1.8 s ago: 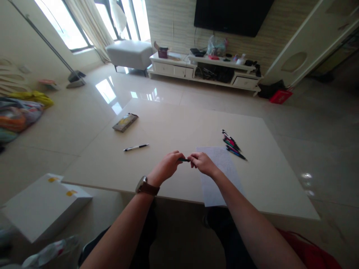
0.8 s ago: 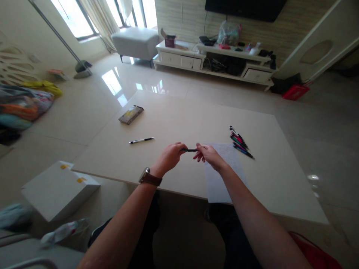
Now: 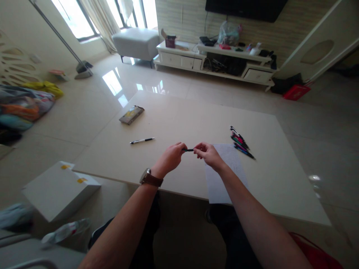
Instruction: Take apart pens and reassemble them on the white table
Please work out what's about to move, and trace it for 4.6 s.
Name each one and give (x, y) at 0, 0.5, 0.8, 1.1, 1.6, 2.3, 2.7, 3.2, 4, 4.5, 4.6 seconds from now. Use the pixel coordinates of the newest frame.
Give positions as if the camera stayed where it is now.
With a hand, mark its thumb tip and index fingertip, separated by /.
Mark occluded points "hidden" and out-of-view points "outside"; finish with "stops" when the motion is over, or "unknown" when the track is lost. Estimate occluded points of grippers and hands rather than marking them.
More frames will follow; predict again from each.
green pen barrel: (185, 150) (184, 149) (182, 150) (182, 150) (180, 150) (168, 155) (167, 158) (166, 157) hidden hidden hidden
black pen grip section: (192, 150) (198, 146) (207, 141) (204, 142) (206, 144) (199, 147) (197, 149) (195, 152) (189, 157) (187, 157) (186, 156)
thin pen ink refill: hidden (191, 147) (193, 145) (192, 145) (191, 147) (189, 154) (187, 156) (186, 158) (176, 159) stops
left hand: (185, 150)/(188, 152) (188, 150)/(188, 153) (187, 149)/(187, 153) (187, 149)/(188, 153) (183, 152)/(183, 152) (168, 158)/(169, 153) (164, 160)/(169, 159) (162, 160)/(168, 157) (174, 167)/(173, 165) (175, 159)/(177, 160) (181, 159)/(182, 160)
right hand: (194, 150)/(195, 150) (196, 145)/(195, 143) (208, 136)/(207, 140) (198, 143)/(199, 144) (199, 140)/(199, 143) (191, 146)/(193, 152) (189, 149)/(191, 155) (186, 153)/(188, 158) (183, 159)/(187, 163) (186, 148)/(183, 156) (186, 145)/(182, 155)

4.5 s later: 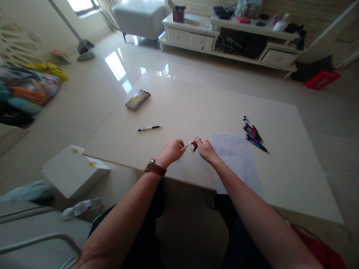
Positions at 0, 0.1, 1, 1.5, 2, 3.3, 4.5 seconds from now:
black pen grip section: (195, 147) (194, 146) (195, 142) (191, 141) (190, 143) (181, 150) (187, 160)
left hand: (183, 148)/(185, 150) (189, 148)/(190, 149) (193, 140)/(191, 152) (189, 139)/(189, 147) (191, 143)/(190, 146) (179, 151)/(180, 153) (183, 160)/(185, 161)
right hand: (195, 137)/(191, 145) (195, 135)/(191, 144) (198, 132)/(202, 146) (194, 136)/(195, 141) (193, 141)/(194, 141) (196, 144)/(196, 145) (191, 150)/(190, 148)

